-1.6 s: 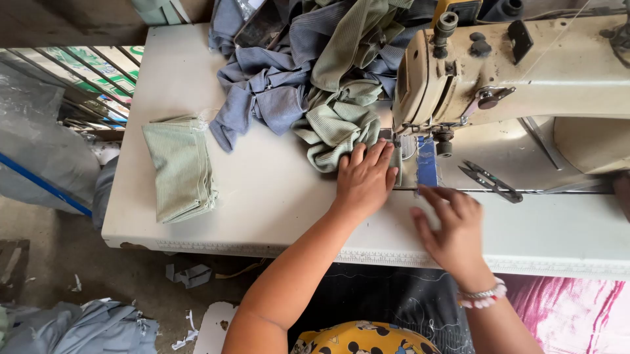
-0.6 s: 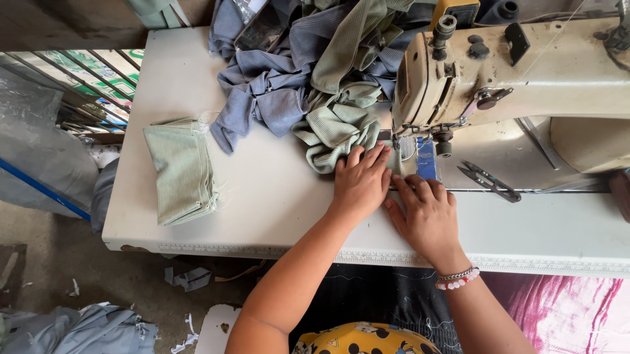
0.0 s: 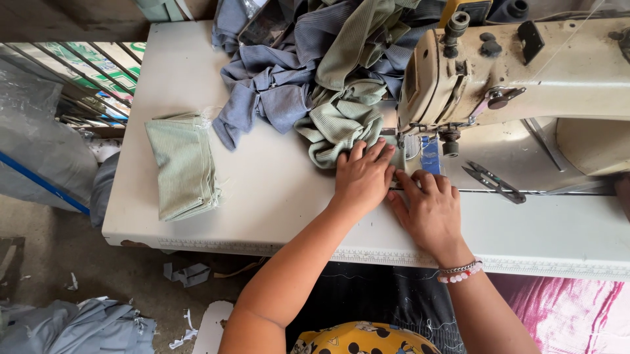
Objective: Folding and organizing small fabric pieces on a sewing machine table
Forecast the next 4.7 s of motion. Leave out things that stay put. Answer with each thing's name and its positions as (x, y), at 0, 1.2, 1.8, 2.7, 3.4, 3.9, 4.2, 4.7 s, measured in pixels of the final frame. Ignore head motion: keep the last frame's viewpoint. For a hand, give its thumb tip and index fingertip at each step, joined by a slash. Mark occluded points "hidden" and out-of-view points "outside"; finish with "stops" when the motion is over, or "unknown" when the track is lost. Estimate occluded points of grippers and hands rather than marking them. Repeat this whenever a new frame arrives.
light green ribbed fabric piece: (389, 155) (385, 122) (374, 122) (382, 123) stops
light green ribbed fabric piece: (182, 167) (182, 167) (182, 167) (168, 153) (376, 189) (368, 178) (358, 172) (348, 171)
left hand: (391, 168)/(391, 150) (393, 135)/(390, 118) (385, 152)/(381, 117) (247, 178)/(217, 161) (328, 175)/(320, 173) (335, 166)/(327, 148) (402, 189)/(406, 174) (392, 178)/(396, 155)
right hand: (393, 195)/(400, 174) (391, 184)/(405, 164) (406, 181)/(411, 171) (384, 203)/(387, 187) (425, 189)/(429, 189) (403, 173)/(410, 149) (416, 175)/(430, 151) (402, 188)/(407, 168)

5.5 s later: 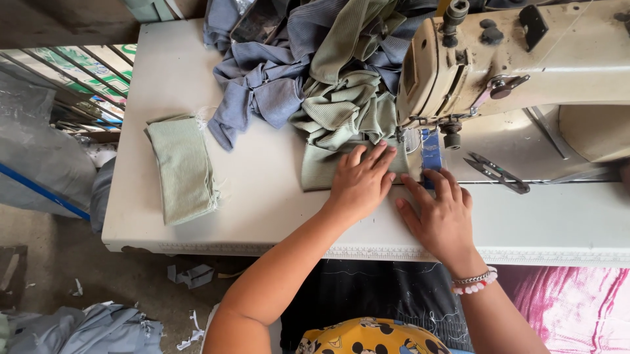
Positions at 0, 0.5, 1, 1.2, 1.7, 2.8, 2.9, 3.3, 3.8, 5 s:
light green ribbed fabric piece: (346, 165) (346, 159) (344, 145) (342, 142) (342, 142) (382, 187) (385, 193) (386, 187) (385, 180) (377, 127)
left hand: (390, 174)/(393, 149) (389, 167)/(391, 143) (387, 145)/(390, 124) (387, 138)/(388, 120) (387, 137)/(387, 115) (418, 277)/(400, 245) (424, 257)/(401, 257) (397, 236)/(397, 219) (393, 226)/(394, 208) (385, 157)/(389, 145)
right hand: (399, 202)/(404, 179) (396, 191)/(405, 169) (389, 178)/(402, 153) (389, 179)/(401, 155) (390, 179)/(402, 153) (425, 221)/(429, 203) (422, 236)/(425, 218) (403, 259)/(406, 236) (399, 247)/(403, 223) (388, 184)/(397, 159)

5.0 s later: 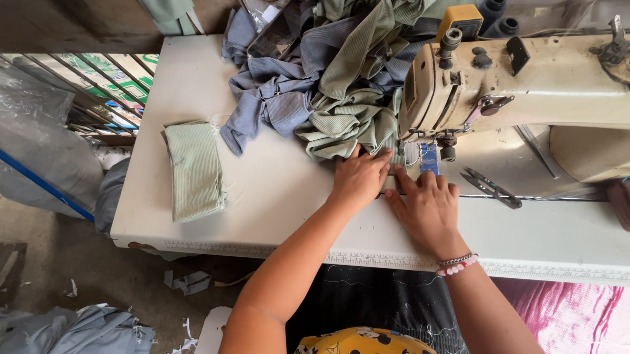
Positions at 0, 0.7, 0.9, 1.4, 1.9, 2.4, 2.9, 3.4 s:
light green ribbed fabric piece: (379, 140) (379, 127) (380, 127) (380, 125) (385, 158) (379, 154) (380, 150) (378, 127)
bunch of sewn green fabric pieces: (340, 121) (340, 121) (340, 121) (340, 121) (340, 121) (340, 121) (340, 121) (325, 128)
left hand: (386, 167)/(390, 157) (385, 151)/(390, 140) (385, 151)/(391, 140) (385, 150)/(390, 139) (403, 188)/(402, 177) (390, 178)/(395, 164) (389, 168)/(393, 152) (390, 147)/(389, 130)
right hand: (388, 193)/(398, 170) (385, 186)/(397, 164) (385, 187)/(397, 164) (387, 186)/(398, 162) (402, 198)/(403, 181) (397, 195)/(404, 180) (396, 186)/(403, 170) (394, 184)/(406, 165)

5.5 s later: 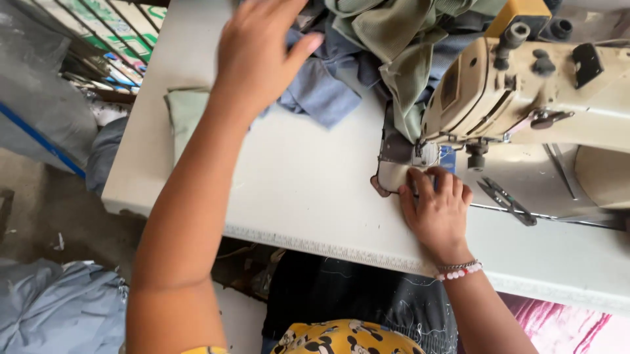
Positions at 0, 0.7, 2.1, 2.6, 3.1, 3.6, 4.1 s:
light green ribbed fabric piece: (185, 118) (188, 143) (355, 171) (363, 168) (363, 162) (363, 162) (363, 153)
left hand: (317, 41)/outside (200, 192)/(199, 184) (402, 178)/(404, 165) (406, 178)/(410, 162) (405, 176)/(408, 159) (407, 180)/(410, 159) (405, 170)/(409, 148)
right hand: (402, 187)/(415, 172) (401, 189)/(414, 174) (414, 182)/(420, 160) (415, 196)/(426, 180) (407, 202)/(417, 185) (406, 202)/(417, 185) (405, 193)/(417, 176)

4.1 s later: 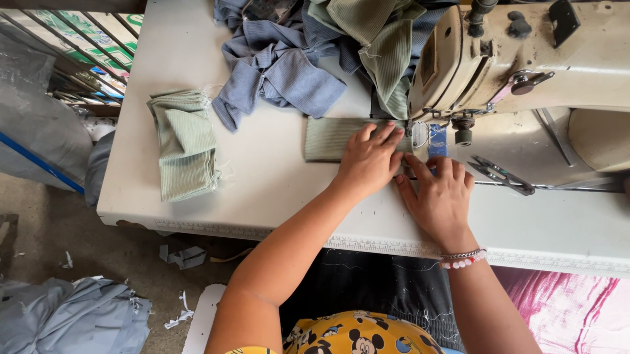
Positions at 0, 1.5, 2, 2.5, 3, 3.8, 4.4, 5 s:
light green ribbed fabric piece: (352, 141) (345, 126) (358, 129) (393, 180) (397, 179) (391, 137) (388, 107) (389, 98)
left hand: (398, 155)/(400, 132) (399, 128)/(395, 111) (332, 173)/(323, 161) (418, 242)/(408, 240) (396, 226)/(398, 212) (397, 171)/(398, 159) (394, 137)/(396, 126) (394, 128)/(395, 115)
right hand: (400, 178)/(411, 159) (396, 174)/(407, 153) (402, 180)/(416, 160) (427, 235)/(434, 215) (402, 246)/(409, 227) (399, 195)/(409, 173) (397, 168)/(408, 147) (398, 169)/(409, 148)

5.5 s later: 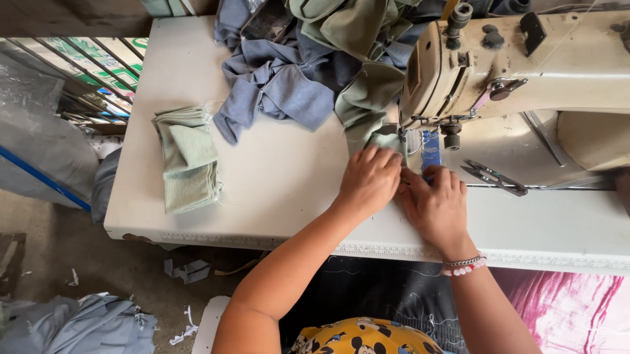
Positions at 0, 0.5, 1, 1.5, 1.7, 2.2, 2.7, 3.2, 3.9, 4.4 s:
light green ribbed fabric piece: (379, 143) (375, 130) (371, 107) (370, 119) stops
light green ribbed fabric piece: (187, 159) (187, 159) (187, 159) (187, 159) (189, 149) (193, 145) (369, 149) (356, 164) (345, 157) (344, 158)
left hand: (399, 166)/(399, 160) (394, 158)/(393, 145) (394, 130)/(392, 119) (255, 154)/(259, 149) (211, 156)/(177, 140) (189, 126)/(179, 120) (311, 132)/(327, 135) (306, 174)/(308, 146) (392, 166)/(395, 150) (393, 168)/(394, 149)
right hand: (402, 186)/(407, 171) (393, 177)/(403, 161) (392, 175)/(405, 156) (393, 179)/(405, 159) (392, 178)/(403, 161) (392, 177)/(403, 165) (405, 202)/(389, 173) (405, 176)/(419, 158) (402, 172)/(407, 154) (402, 175)/(405, 155)

